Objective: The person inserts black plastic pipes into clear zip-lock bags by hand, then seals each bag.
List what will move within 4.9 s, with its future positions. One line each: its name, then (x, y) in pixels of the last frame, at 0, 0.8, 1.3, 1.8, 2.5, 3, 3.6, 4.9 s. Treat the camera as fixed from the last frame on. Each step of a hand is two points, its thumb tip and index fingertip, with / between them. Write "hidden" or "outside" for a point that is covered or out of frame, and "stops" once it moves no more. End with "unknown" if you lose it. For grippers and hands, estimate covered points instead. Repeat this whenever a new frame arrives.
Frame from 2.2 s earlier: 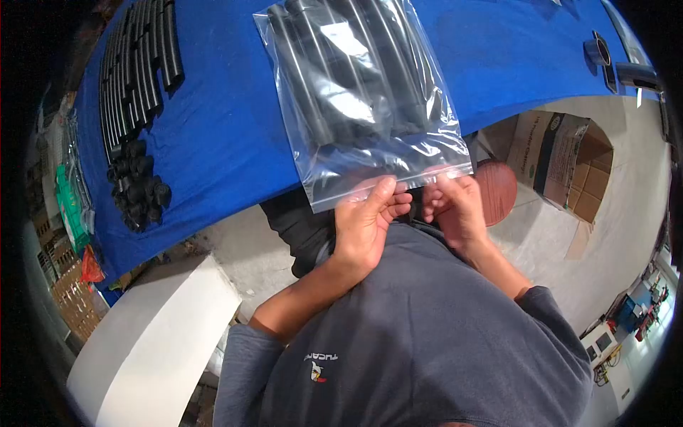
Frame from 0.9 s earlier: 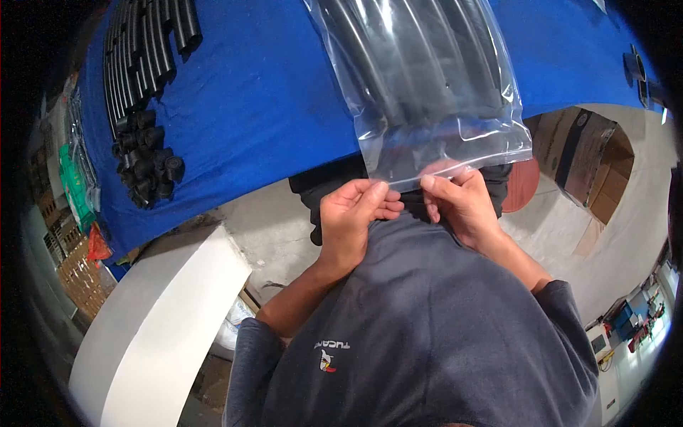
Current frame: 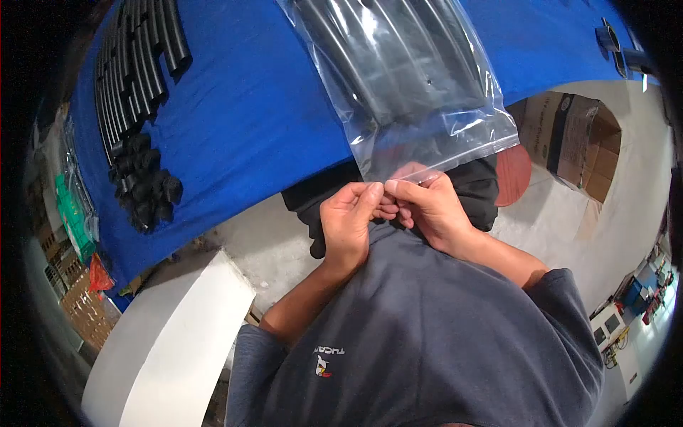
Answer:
left hand: (374, 186)/(384, 190) (375, 187)/(384, 189) (372, 186)/(382, 188) (371, 185)/(380, 187) (369, 186)/(379, 188) (367, 185)/(377, 188) (368, 187)/(377, 189) (478, 164)/(482, 161)
right hand: (392, 179)/(391, 185) (394, 179)/(394, 186) (402, 174)/(400, 182) (415, 171)/(416, 178) (427, 166)/(430, 173) (450, 158)/(449, 163) (470, 150)/(471, 158) (499, 136)/(498, 147)

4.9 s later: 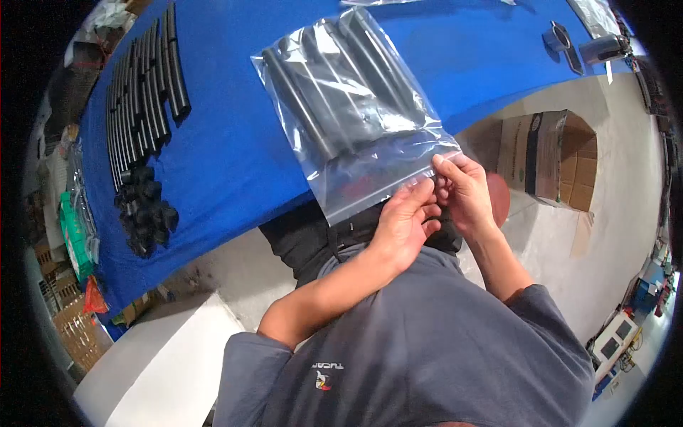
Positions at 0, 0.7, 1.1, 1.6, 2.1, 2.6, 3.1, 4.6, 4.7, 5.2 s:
clear zip-lock bag full of black pipes: (352, 112) (349, 102) (347, 100) (349, 105) (346, 102) (352, 100) (353, 94) outside outside outside
left hand: (419, 184)/(427, 183) (381, 176)/(384, 171) (327, 203)/(334, 197) (320, 212)/(336, 208) (279, 131)/(261, 126) (302, 111)/(296, 127) (282, 116)/(272, 118) outside outside outside
right hand: (438, 157)/(439, 167) (441, 156)/(446, 171) (438, 161)/(445, 175) (454, 151)/(447, 163) (411, 73)/(426, 59) (398, 69)/(412, 80) (408, 52)/(410, 61) outside outside outside

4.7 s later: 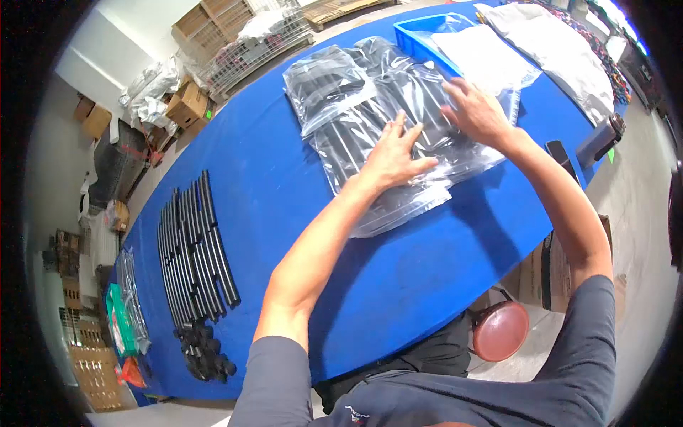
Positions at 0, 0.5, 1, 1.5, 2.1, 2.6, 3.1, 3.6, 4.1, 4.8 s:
clear zip-lock bag full of black pipes: (448, 123) (434, 113) (441, 110) stops
black plastic pipe: (225, 267) (225, 267) (225, 267) (221, 262) (236, 273) (289, 269) (331, 296) (398, 352) (356, 370) (349, 338)
black plastic end cap: hidden hidden hidden hidden hidden hidden (214, 364) (305, 333) (305, 333) hidden
left hand: (432, 164)/(418, 125) (438, 147)/(421, 120) (249, 261)/(232, 250) (240, 301)/(235, 294) (257, 304)/(246, 297) (208, 371)/(202, 356) (224, 365)/(207, 356) (311, 338)/(290, 321) (338, 376)/(309, 337) (325, 339)/(307, 323)
right hand: (443, 108)/(446, 85) (467, 136)/(446, 110) (359, 273)/(345, 261) (323, 292)/(321, 286) (310, 294)/(309, 282) (293, 300)/(290, 271) (338, 320)/(339, 306) (400, 380)/(393, 368) (375, 392)/(367, 381) (384, 354)/(387, 345)

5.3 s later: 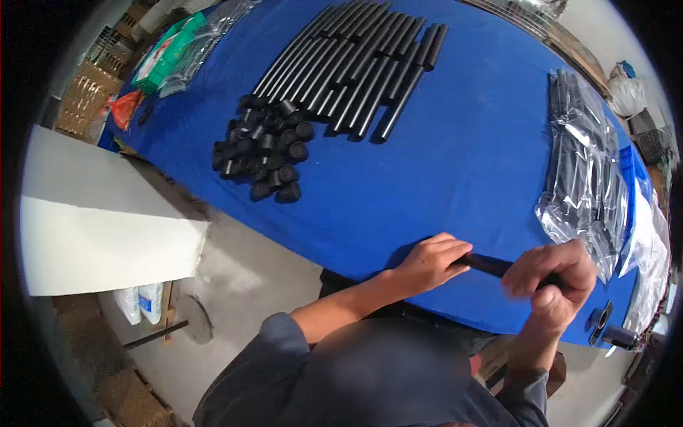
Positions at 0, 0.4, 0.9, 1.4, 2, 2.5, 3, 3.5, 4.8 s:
black plastic pipe: (502, 269) (486, 267) (485, 255) (474, 246) (480, 206) (448, 178) (404, 161) (400, 168) (400, 168)
clear zip-lock bag: hidden hidden hidden hidden (641, 246) (606, 258) (483, 198) (497, 220) (466, 250)
left hand: (465, 268)/(470, 247) (463, 269)/(469, 244) (461, 270)/(478, 238) (479, 265)/(478, 253) (473, 240)/(466, 232) (445, 211)/(436, 199) (400, 194)/(387, 166) (453, 289)/(469, 277) (446, 333)/(461, 314)
right hand: (544, 298)/(538, 271) (495, 295)/(503, 278) (506, 278)/(507, 276) (554, 273)/(569, 246) (627, 258)/(625, 262) (558, 267)/(565, 261) (499, 276)/(498, 267) (504, 313)/(521, 304) (471, 330)/(465, 328)

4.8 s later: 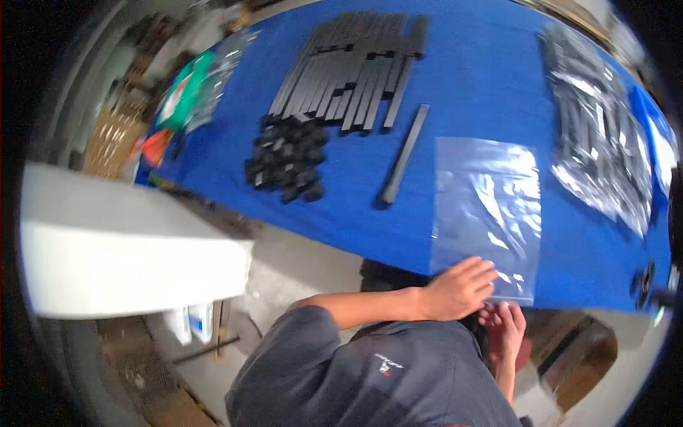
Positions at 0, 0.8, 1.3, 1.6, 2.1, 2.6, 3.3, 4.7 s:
clear zip-lock bag: (486, 219) (477, 215) (478, 216) (472, 220) (470, 224) (488, 223) (476, 207) (482, 185)
left hand: (478, 307)/(489, 285) (488, 307)/(493, 289) (488, 288)/(487, 283) (486, 283)/(484, 281) (481, 272)/(486, 264) (488, 274)/(491, 273) (454, 265)/(481, 238) (474, 246)/(483, 235)
right hand: (505, 302)/(498, 301) (506, 291)/(499, 293) (500, 285)/(495, 289) (497, 286)/(492, 285) (492, 293)/(488, 298) (512, 286)/(536, 265) (525, 265)/(529, 252) (534, 261)/(544, 229)

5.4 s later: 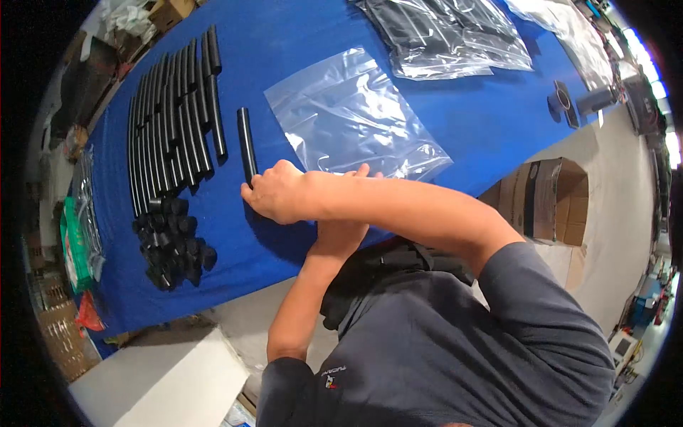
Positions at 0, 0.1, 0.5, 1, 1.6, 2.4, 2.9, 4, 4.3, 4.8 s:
black plastic pipe: (248, 153) (248, 153) (254, 168) (461, 175) (425, 167) (395, 141) (375, 123) (400, 74) (390, 74) (390, 74)
black plastic end cap: (259, 211) (259, 211) (259, 210) (405, 161) (383, 131) (352, 102) (341, 87) (377, 40) (364, 41) (364, 41)
clear zip-lock bag: (352, 123) (358, 120) (352, 122) (341, 125) (411, 151) (365, 140) (358, 148) (369, 101) (358, 111) (358, 111)
left hand: (373, 199)/(378, 174) (368, 196)/(373, 174) (364, 198)/(378, 180) (353, 192)/(369, 158) (391, 206)/(408, 177) (391, 221)/(413, 200) (380, 231)/(407, 212) (380, 183)/(375, 145) (350, 188)/(329, 155) (239, 150)/(227, 132)
right hand: (268, 218)/(252, 188) (268, 203)/(252, 187) (253, 138)/(247, 136) (491, 201)/(489, 173) (453, 200)/(454, 171) (415, 180)/(445, 131) (434, 174)/(435, 127) (431, 124)/(420, 98) (440, 159)/(432, 110) (400, 195)/(389, 151)

